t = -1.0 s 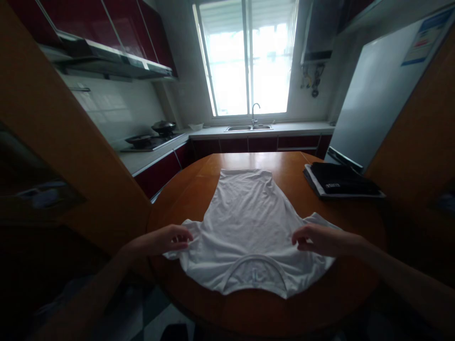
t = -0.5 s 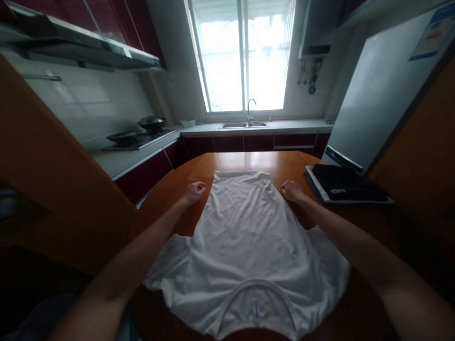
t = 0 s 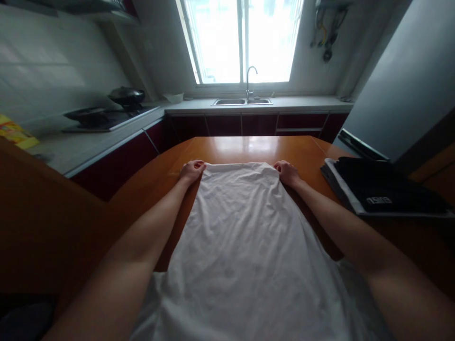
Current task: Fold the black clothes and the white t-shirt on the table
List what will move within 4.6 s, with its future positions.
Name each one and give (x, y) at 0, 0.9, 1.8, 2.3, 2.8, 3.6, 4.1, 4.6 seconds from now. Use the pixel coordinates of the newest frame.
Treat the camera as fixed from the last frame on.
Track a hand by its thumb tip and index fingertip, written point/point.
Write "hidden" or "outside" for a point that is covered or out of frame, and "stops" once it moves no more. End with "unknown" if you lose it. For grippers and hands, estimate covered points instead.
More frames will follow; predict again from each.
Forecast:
white t-shirt: (245, 246) (244, 245) (249, 239) (249, 236) (249, 238) (252, 236) stops
left hand: (205, 166)/(203, 164) (204, 166)/(205, 164) (204, 165)/(204, 165) (204, 159)/(201, 161) (203, 160)/(201, 158) (207, 161)/(203, 161) (209, 156)/(205, 154) (232, 166)/(223, 160)
right hand: (274, 170)/(274, 170) (283, 166)/(285, 166) (287, 144)/(289, 152) (279, 156)/(284, 153) (285, 155)/(285, 148) (285, 157)/(288, 152) (281, 153)/(283, 149) (268, 163)/(272, 157)

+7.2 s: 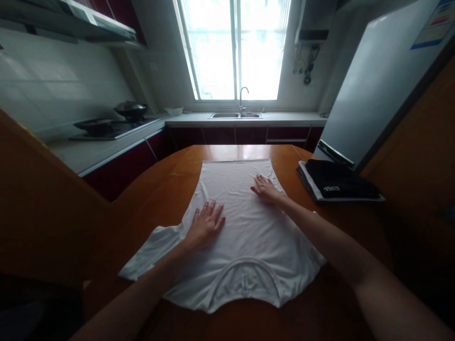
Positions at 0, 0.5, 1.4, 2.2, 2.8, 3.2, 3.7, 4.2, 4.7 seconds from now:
left hand: (223, 218)/(222, 205) (222, 220)/(222, 206) (208, 207)/(206, 196) (205, 210)/(197, 201) (239, 264)/(247, 237) (235, 308)/(248, 271) (228, 340)/(249, 296) (218, 200)/(214, 189) (220, 167)/(216, 163)
right hand: (251, 187)/(254, 178) (263, 165)/(267, 161) (254, 194)/(254, 186) unknown

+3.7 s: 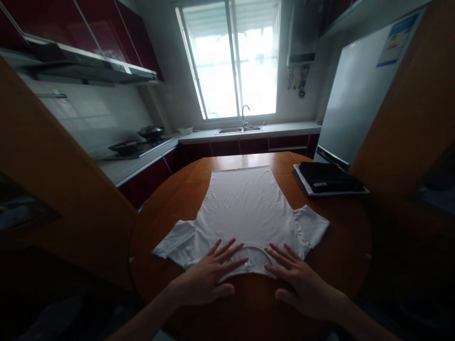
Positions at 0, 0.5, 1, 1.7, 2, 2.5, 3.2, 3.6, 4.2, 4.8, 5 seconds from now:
left hand: (233, 288)/(248, 259) (225, 199)/(222, 191) (226, 173)/(223, 170) (228, 179)/(226, 174) (241, 235)/(244, 219) (234, 269)/(238, 248) (270, 236)/(276, 224) (301, 249)/(300, 224) stops
right hand: (277, 295)/(262, 267) (270, 203)/(276, 193) (258, 175)/(260, 170) (263, 170)/(265, 166) (259, 232)/(254, 216) (274, 261)/(267, 244) (311, 240)/(304, 242) (319, 239)/(312, 240) (321, 219)/(327, 217) (325, 213)/(328, 211) (324, 214)/(327, 210)

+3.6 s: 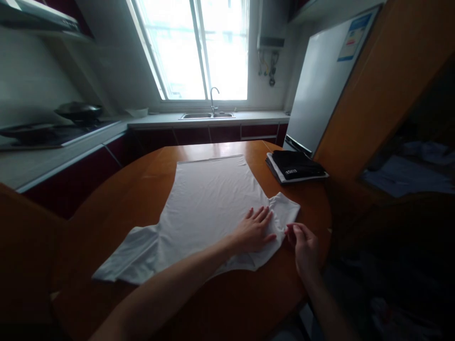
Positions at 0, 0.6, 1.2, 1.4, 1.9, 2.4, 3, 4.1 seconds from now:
left hand: (277, 236)/(275, 213) (277, 236)/(275, 213) (277, 235)/(272, 211) (276, 234)/(272, 212) (273, 230)/(272, 224) unknown
right hand: (293, 225)/(287, 227) (292, 205)/(297, 202) (296, 199)/(298, 197) (295, 200)/(297, 196) (296, 198)/(302, 195) stops

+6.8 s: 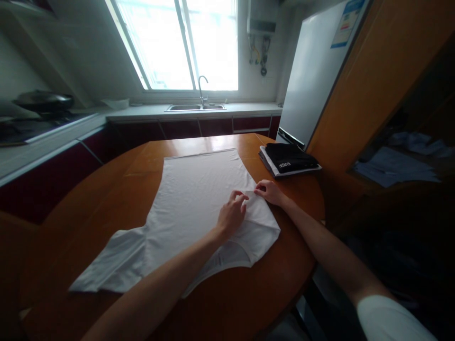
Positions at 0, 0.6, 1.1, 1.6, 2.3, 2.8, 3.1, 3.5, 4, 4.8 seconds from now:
left hand: (244, 205)/(249, 200) (245, 202)/(247, 196) (247, 205)/(251, 198) (248, 207)/(254, 201) (245, 207)/(250, 196) (253, 212)/(251, 198) (254, 212)/(246, 196) (238, 216)/(241, 214) (234, 211)/(238, 216) (261, 208)/(264, 193)
right hand: (255, 191)/(256, 192) (252, 189)/(252, 192) (249, 189)/(248, 190) (250, 195)/(249, 195) (251, 190)/(252, 188) (264, 182)/(255, 175) (248, 198)/(248, 186) (250, 188)/(250, 191) (250, 187)/(251, 191) (265, 179)/(259, 180)

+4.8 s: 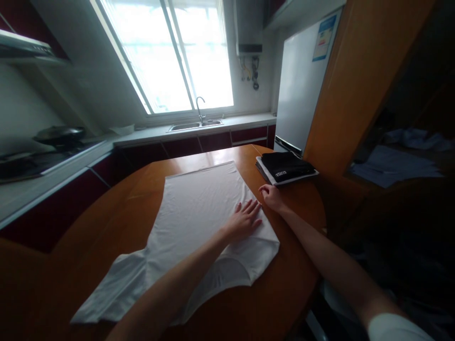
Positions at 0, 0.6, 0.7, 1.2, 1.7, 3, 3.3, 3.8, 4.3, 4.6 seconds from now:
left hand: (261, 219)/(263, 204) (262, 204)/(258, 204) (261, 204)/(258, 204) (261, 202)/(258, 204) (249, 196)/(252, 196) (252, 204)/(250, 201) (250, 208)/(257, 200) (244, 209)/(244, 195) (209, 235)/(211, 217) (205, 236)/(207, 222)
right hand: (263, 189)/(257, 191) (265, 200)/(264, 202) (269, 210)/(269, 212) (281, 244)/(278, 248) (282, 247)/(279, 251) (254, 220)/(257, 204) (253, 220)/(256, 204) (257, 209)/(263, 196) (242, 216)/(246, 201) (250, 211)/(250, 197)

